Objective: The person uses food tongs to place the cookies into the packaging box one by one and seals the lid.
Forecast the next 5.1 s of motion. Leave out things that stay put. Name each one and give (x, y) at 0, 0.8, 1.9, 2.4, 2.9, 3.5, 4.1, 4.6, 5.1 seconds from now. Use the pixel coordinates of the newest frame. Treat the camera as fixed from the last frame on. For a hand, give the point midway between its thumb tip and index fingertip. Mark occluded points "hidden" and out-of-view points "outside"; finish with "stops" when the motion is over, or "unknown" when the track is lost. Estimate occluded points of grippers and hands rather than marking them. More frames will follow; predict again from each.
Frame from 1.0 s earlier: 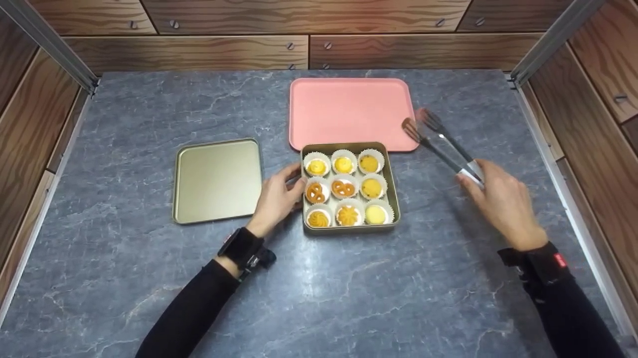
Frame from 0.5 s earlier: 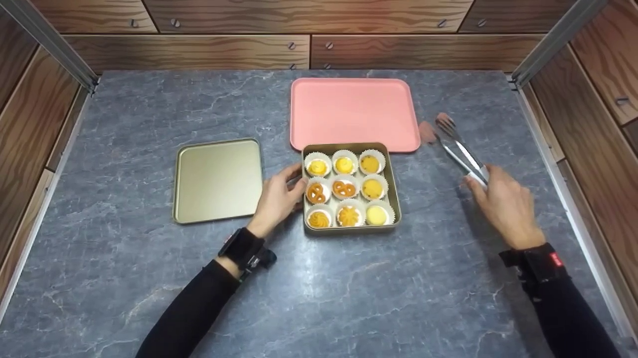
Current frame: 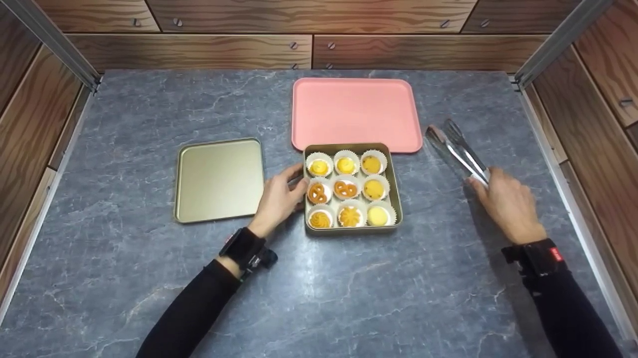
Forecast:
square gold tin lid: (219, 180) (219, 180) (219, 180) (219, 180) (219, 180) (218, 173) (248, 144) (296, 135) (345, 164)
left hand: (316, 177) (317, 176) (285, 172) (208, 164) (195, 183) (188, 176) (223, 160) (263, 156) (296, 174)
right hand: (484, 186) (480, 197) (424, 176) (410, 190) (409, 193) (405, 194) (411, 180) (381, 172) (386, 153)

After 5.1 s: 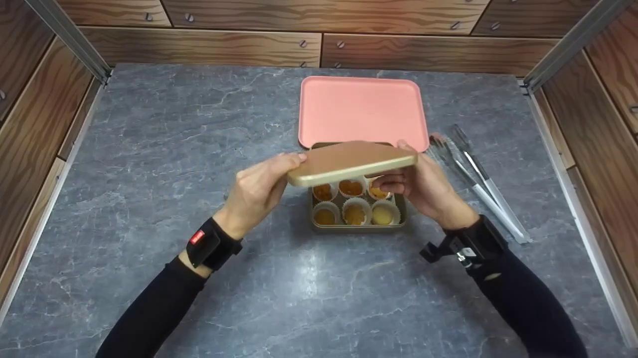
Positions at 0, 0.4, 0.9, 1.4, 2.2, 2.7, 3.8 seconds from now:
square gold tin lid: (352, 162) (343, 174) (349, 165) (356, 176) (358, 184) stops
left hand: (303, 171) (309, 179) (301, 167) (320, 180) (322, 186) (328, 168) (342, 160)
right hand: (393, 152) (395, 163) (400, 168) (408, 174) (408, 184) (402, 167) (388, 159)

